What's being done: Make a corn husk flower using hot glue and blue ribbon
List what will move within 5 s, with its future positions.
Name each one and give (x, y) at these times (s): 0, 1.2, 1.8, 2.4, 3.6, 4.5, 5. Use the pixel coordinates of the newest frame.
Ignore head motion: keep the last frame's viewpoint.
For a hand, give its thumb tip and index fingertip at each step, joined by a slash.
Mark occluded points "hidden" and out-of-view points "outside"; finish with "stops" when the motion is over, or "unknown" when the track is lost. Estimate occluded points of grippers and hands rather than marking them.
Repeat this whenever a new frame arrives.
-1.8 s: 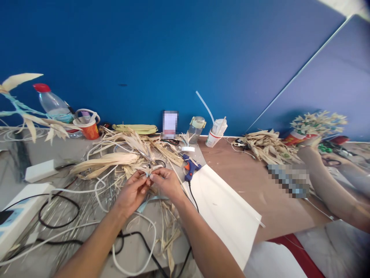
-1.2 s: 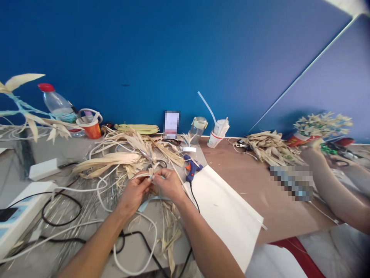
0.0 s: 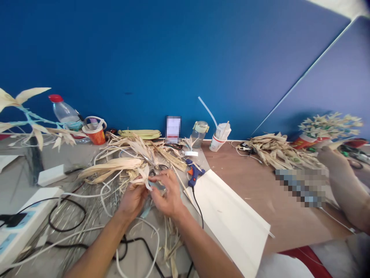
corn husk flower: (145, 178) (149, 178) (150, 178) (157, 192) (151, 183) stops
light blue ribbon: (149, 205) (151, 197) (152, 198) (159, 203) (159, 199) (169, 196) (162, 200)
left hand: (151, 181)/(150, 179) (152, 181)/(152, 182) (152, 180)/(152, 181) (160, 196)/(158, 192) (154, 186)/(151, 180) stops
right hand: (154, 188)/(150, 180) (156, 178)/(156, 181) (155, 179)/(155, 181) (160, 184)/(163, 185) (160, 179)/(163, 183) (177, 164)/(171, 170) (161, 175)/(158, 176)

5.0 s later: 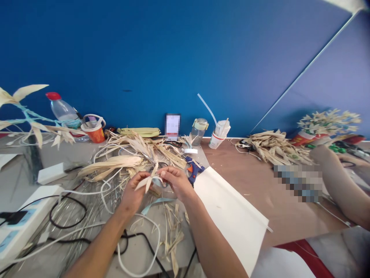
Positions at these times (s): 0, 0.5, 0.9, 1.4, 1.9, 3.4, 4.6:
corn husk flower: (150, 178) (151, 174) (150, 175) (152, 175) (150, 175) (148, 173) (141, 176)
light blue ribbon: (162, 197) (155, 195) (151, 198) (152, 200) (152, 198) (150, 201) (171, 186)
left hand: (153, 180)/(150, 176) (153, 177)/(153, 178) (153, 177)/(152, 178) (154, 179)/(150, 178) (150, 178)/(146, 182) (152, 178)/(148, 178) (146, 176)/(142, 179)
right hand: (161, 172)/(158, 173) (154, 177)/(156, 177) (153, 181)/(154, 177) (155, 179)/(157, 180) (156, 179)/(157, 180) (154, 177)/(155, 180) (150, 179)/(149, 183)

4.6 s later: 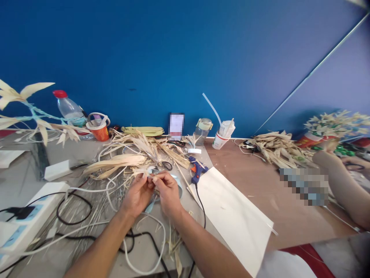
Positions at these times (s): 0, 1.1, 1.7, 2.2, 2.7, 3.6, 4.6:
corn husk flower: (146, 175) (144, 173) (125, 168) (145, 172) (149, 175) stops
light blue ribbon: (176, 185) (159, 173) (160, 173) (176, 180) (165, 187) (164, 194) (160, 192)
left hand: (150, 175)/(146, 178) (149, 175)/(145, 178) (140, 170)/(136, 176) (148, 174)/(147, 175) (152, 176)/(150, 171) (155, 177)/(152, 171) (153, 178)/(151, 178)
right hand: (154, 178)/(153, 182) (158, 177)/(159, 181) (173, 170)/(176, 175) (180, 163)/(181, 173) (167, 177)/(170, 181) (161, 176)/(161, 179) (161, 175)/(158, 178)

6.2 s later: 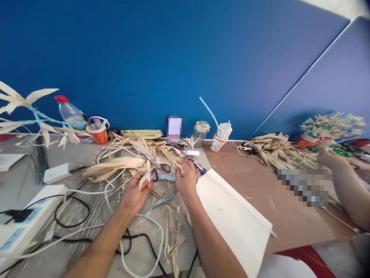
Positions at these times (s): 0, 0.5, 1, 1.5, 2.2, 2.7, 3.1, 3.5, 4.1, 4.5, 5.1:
corn husk flower: (146, 177) (144, 177) (138, 173) (138, 173) (140, 173) (134, 175) (139, 179) (144, 179) (146, 179) (149, 179) (145, 180)
narrow corn husk petal: hidden hidden hidden hidden hidden (154, 171) (154, 179) (153, 184) (156, 182) (155, 185) (157, 178)
left hand: (150, 178)/(148, 174) (149, 177)/(148, 175) (145, 174)/(144, 174) (145, 174)/(145, 174) (144, 175)/(145, 174) (146, 176)/(146, 173) (152, 179)/(152, 177) (154, 179)/(153, 180) (156, 181)/(155, 183) (157, 181)/(153, 181) (159, 184)/(158, 184)
right hand: (178, 168)/(175, 162) (179, 164)/(177, 160) (175, 156)/(173, 154) (171, 158)/(170, 159) (169, 159)/(168, 159) (155, 170)/(158, 171) (152, 182)/(155, 186) (153, 183)/(155, 189) (155, 185)/(158, 189) (155, 184)/(157, 189) (160, 181)/(161, 185)

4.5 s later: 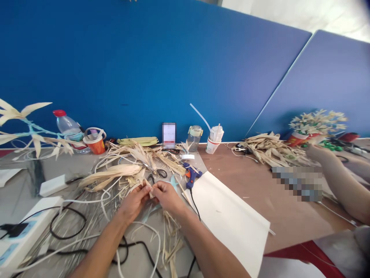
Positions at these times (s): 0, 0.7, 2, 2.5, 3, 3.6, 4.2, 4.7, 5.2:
corn husk flower: (144, 185) (141, 186) (137, 185) (147, 182) (143, 182) (145, 188) (150, 190) (154, 191) (154, 190)
narrow corn husk petal: (151, 190) (152, 183) (161, 177) (158, 180) (156, 184) (158, 185) (161, 185) stops
left hand: (152, 186)/(149, 187) (154, 189)/(154, 189) (148, 183)/(150, 182) (152, 186)/(153, 187) (150, 184)/(148, 184) (152, 188)/(154, 187) (154, 192)/(153, 193) (154, 193)/(153, 193) (154, 192)/(150, 196)
right hand: (151, 190)/(153, 195) (155, 186)/(156, 190) (162, 176)/(163, 182) (164, 176)/(165, 179) (161, 181)/(163, 182) (160, 181)/(162, 182) (160, 181)/(162, 182) (156, 190)/(157, 191) (156, 190)/(157, 191)

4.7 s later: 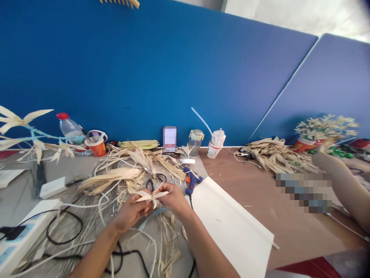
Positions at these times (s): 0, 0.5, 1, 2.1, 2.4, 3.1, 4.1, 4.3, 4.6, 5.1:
corn husk flower: (152, 197) (152, 197) (152, 198) (154, 206) (150, 208) (146, 196) (143, 194) (142, 192) (140, 192) (150, 194)
narrow corn husk petal: (161, 194) (161, 193) (161, 194) (162, 209) (158, 213) (156, 197) hidden hidden hidden (158, 194)
left hand: (152, 199)/(151, 198) (152, 199)/(148, 202) (151, 201)/(150, 202) (155, 208)/(152, 209) unknown
right hand: (154, 196)/(155, 198) (154, 196)/(155, 197) (155, 192)/(155, 194) (159, 189)/(162, 198) (155, 191)/(160, 199) (174, 170)/(167, 181) (182, 191)/(179, 187) (185, 188)/(184, 184) (191, 177)/(188, 165) (160, 193)/(154, 193)

